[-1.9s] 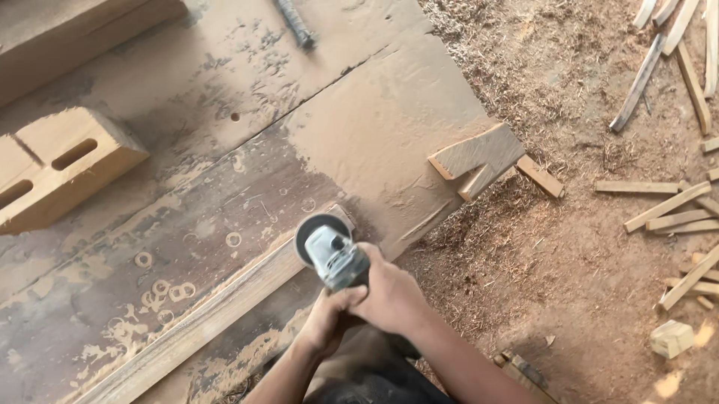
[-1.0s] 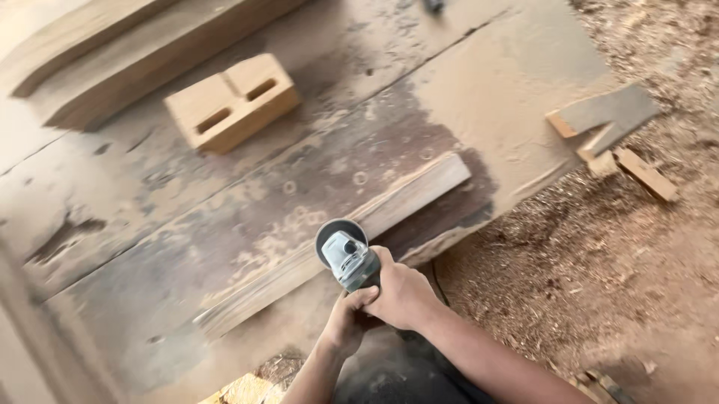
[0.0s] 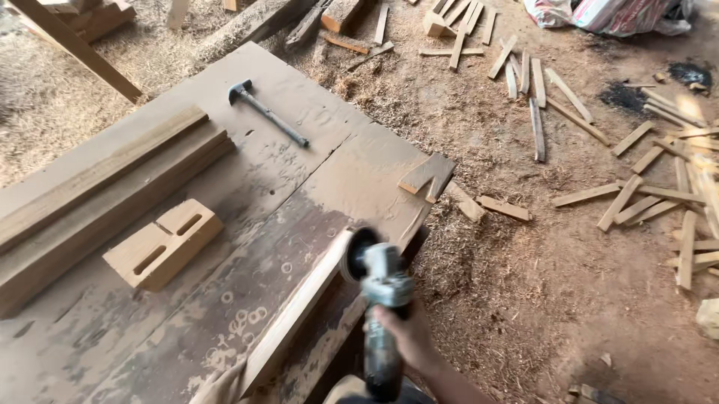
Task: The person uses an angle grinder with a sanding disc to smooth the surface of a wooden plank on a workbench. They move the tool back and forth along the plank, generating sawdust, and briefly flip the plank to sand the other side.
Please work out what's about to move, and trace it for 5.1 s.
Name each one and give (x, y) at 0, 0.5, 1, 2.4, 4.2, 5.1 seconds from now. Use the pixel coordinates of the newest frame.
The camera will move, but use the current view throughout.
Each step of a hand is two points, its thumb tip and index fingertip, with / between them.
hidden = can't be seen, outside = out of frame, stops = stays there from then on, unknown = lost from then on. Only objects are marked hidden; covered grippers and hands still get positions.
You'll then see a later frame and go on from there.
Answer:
green and silver angle grinder: (384, 297) (425, 275) (426, 263) (411, 249) (388, 252) (397, 258)
slightly curved wooden plank: (275, 334) (263, 337) (50, 238) outside (33, 346) outside
left hand: (245, 391)/(236, 350) (233, 385)/(232, 364) (110, 265)/(93, 244) (101, 219)/(80, 203) (51, 374)/(25, 318) (20, 315)/(40, 278)
right hand: (376, 312)/(374, 282) (425, 282)/(417, 272) (425, 262)/(417, 244) (394, 258)/(397, 243) (375, 260)/(374, 244) (387, 268)/(385, 259)

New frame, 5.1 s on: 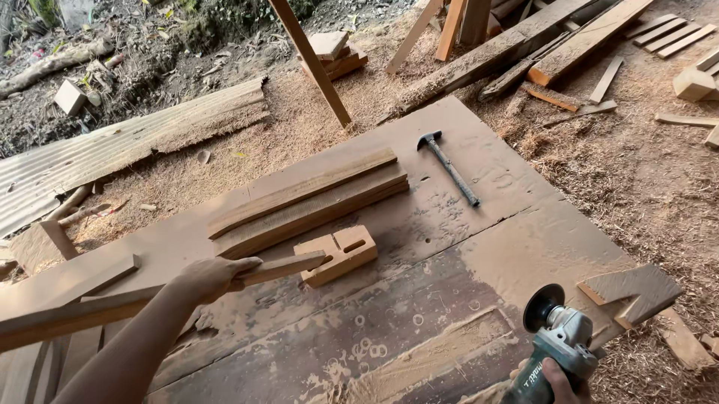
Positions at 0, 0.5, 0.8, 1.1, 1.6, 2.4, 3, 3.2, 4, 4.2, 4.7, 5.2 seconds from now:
green and silver angle grinder: (559, 353) (563, 352) (570, 360) (579, 362) (574, 366) (569, 351) (589, 365) (599, 374) (630, 368) (630, 363) (586, 339) (479, 327)
slightly curved wooden plank: (180, 292) (226, 229) (342, 164) (265, 203) (351, 165) (282, 267) (346, 349) (369, 360) (407, 343) (405, 344) (395, 356) (374, 355)
left hand: (243, 285)/(258, 262) (305, 247)/(307, 234) (338, 236)/(336, 225) (335, 245)/(333, 236) (342, 237)/(337, 232) (297, 279)/(308, 272) (341, 343)/(352, 327) (349, 352)/(365, 324) (436, 349)/(435, 314) (414, 357)/(430, 328) (439, 354)/(446, 320) outside/(423, 385)
right hand: (544, 361)/(542, 346) (554, 360)/(546, 347) (561, 365)/(563, 348) (573, 366)/(559, 359) (564, 366)/(555, 355) (565, 361)/(564, 339) (586, 379)/(572, 366) (594, 382)/(581, 365) (627, 375)/(609, 361) (624, 370)/(611, 353) (592, 349)/(578, 338) (473, 344)/(473, 311)

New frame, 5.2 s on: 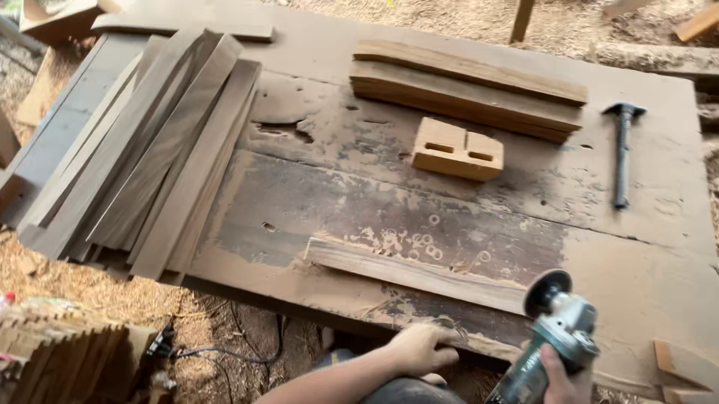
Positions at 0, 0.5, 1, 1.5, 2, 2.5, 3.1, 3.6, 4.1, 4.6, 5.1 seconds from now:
green and silver angle grinder: (558, 342) (345, 265) (344, 262) (389, 281) (375, 263) (338, 258) (394, 269) (400, 277) (337, 266) (354, 270) (386, 278)
left hand: (451, 356)/(455, 330) (351, 277)/(356, 267) (352, 282)/(360, 281) (394, 299)/(406, 300) (374, 279)/(383, 273) (344, 271)/(356, 269) (395, 286)/(408, 290) (400, 297)/(408, 297) (345, 284)/(354, 280) (360, 289)/(372, 292) (390, 297)/(404, 300)
right hand: (543, 350)/(560, 324) (343, 284)/(364, 257) (330, 278)/(355, 245) (384, 307)/(409, 265) (372, 281)/(386, 262) (326, 272)/(355, 245) (387, 294)/(417, 259) (390, 295)/(413, 275) (317, 276)/(349, 250) (336, 283)/(370, 252) (368, 295)/(403, 261)

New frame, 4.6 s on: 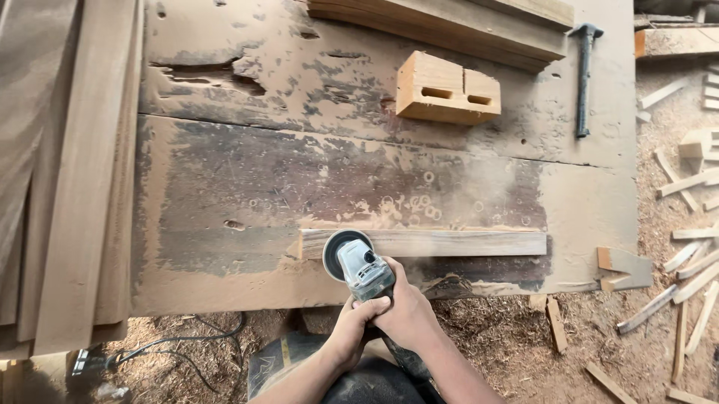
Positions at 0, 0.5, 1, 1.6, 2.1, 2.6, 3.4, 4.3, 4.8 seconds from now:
green and silver angle grinder: (367, 277) (405, 280) (474, 281) (332, 265) (387, 261) (449, 272) (332, 270) (420, 287) (492, 284)
left hand: (383, 300)/(383, 290) (418, 302)/(419, 291) (487, 304)/(480, 300) (351, 288)/(344, 270) (399, 284)/(400, 278) (458, 295)/(457, 294) (351, 297)/(343, 273) (433, 312)/(433, 303) (504, 309)/(491, 307)
right hand: (362, 308)/(386, 256) (400, 310)/(423, 259) (470, 303)/(487, 273) (325, 294)/(339, 248) (390, 292)/(409, 242) (449, 302)/(471, 261) (324, 300)/(340, 252) (415, 316)/(439, 269) (484, 306)/(500, 281)

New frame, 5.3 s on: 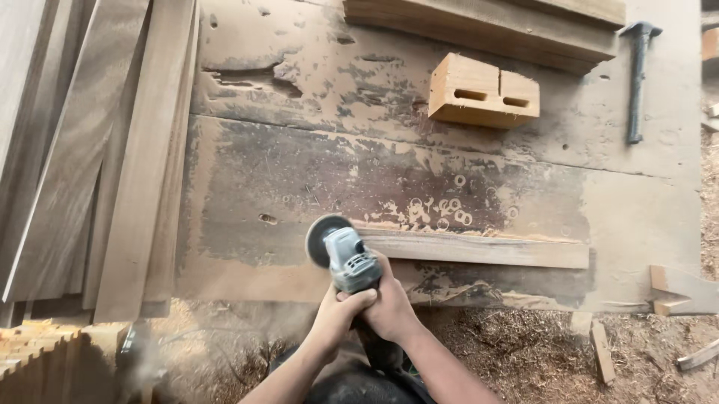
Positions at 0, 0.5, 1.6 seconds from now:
green and silver angle grinder: (354, 268) (383, 271) (485, 278)
left hand: (373, 295)/(366, 275) (396, 293)/(397, 287) (501, 305)/(491, 297)
right hand: (343, 296)/(364, 251) (377, 300)/(399, 251) (482, 300)/(497, 276)

